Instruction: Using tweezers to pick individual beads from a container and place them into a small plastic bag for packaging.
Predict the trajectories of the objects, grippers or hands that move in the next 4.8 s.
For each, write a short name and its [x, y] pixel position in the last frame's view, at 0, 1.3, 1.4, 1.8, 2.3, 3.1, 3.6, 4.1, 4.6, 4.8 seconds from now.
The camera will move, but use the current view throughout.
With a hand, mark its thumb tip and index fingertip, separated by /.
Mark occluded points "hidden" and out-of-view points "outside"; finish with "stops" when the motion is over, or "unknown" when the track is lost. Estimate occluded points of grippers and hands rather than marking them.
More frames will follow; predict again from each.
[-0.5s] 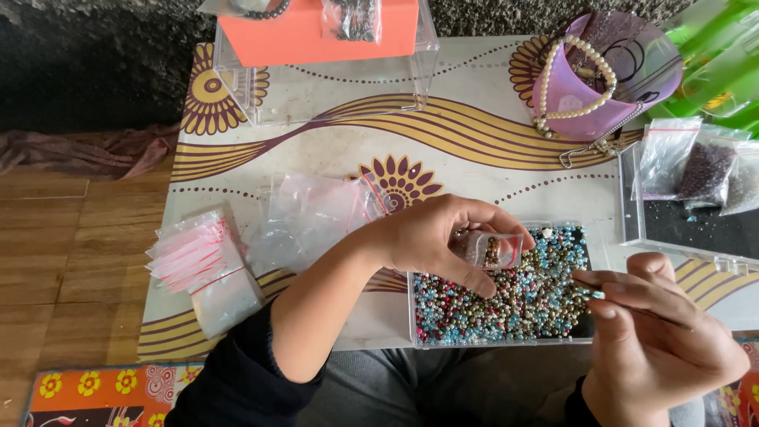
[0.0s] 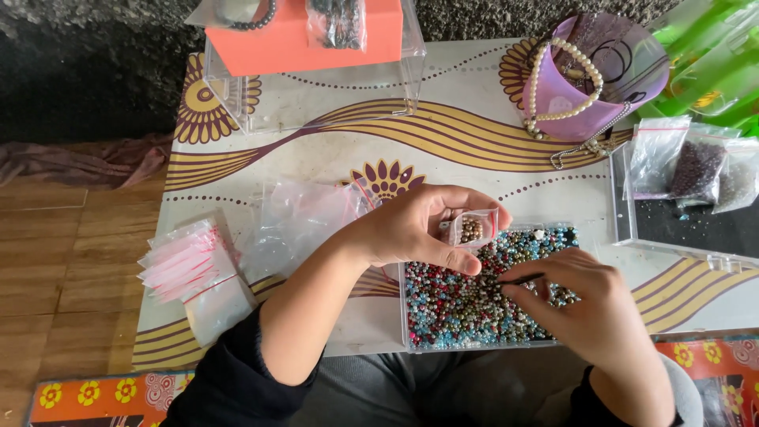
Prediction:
small clear zip bag with bronze beads: [471, 229] [470, 226] [470, 225] [473, 245] [469, 227] [475, 243] [464, 218] [464, 220] [470, 241] [469, 239]
metal tweezers: [528, 279] [507, 279] [508, 279] [583, 292] [514, 278] [593, 295] [509, 269] [494, 269] [576, 283] [574, 288]
left hand: [469, 276]/[501, 222] [470, 274]/[501, 220] [469, 273]/[500, 218] [472, 293]/[503, 238] [467, 275]/[500, 223] [473, 294]/[506, 236] [465, 267]/[494, 213] [467, 266]/[496, 211] [470, 289]/[500, 237] [469, 287]/[500, 234]
right hand: [511, 299]/[508, 282] [490, 293]/[487, 275] [491, 295]/[488, 277] [547, 286]/[567, 282] [496, 293]/[495, 270] [567, 292]/[580, 287] [490, 280]/[493, 262] [474, 279]/[478, 265] [545, 283]/[566, 270] [548, 287]/[573, 278]

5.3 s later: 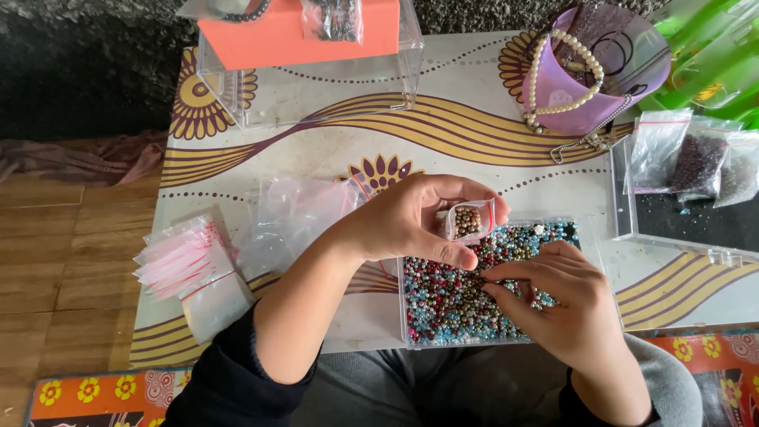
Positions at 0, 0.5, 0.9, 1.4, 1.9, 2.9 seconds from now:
small clear zip bag with bronze beads: [468, 221] [471, 226] [474, 230] [474, 224] [478, 243] [475, 228]
metal tweezers: [510, 279] [542, 288] [583, 283] [510, 274] [587, 284] [554, 283]
left hand: [469, 270]/[499, 213] [471, 274]/[500, 222] [471, 279]/[505, 222] [472, 274]/[504, 218] [475, 293]/[508, 234] [473, 279]/[505, 224]
right hand: [490, 292]/[492, 278] [524, 300]/[535, 290] [566, 291]/[577, 272] [493, 286]/[497, 272] [558, 282]/[578, 272] [539, 294]/[535, 282]

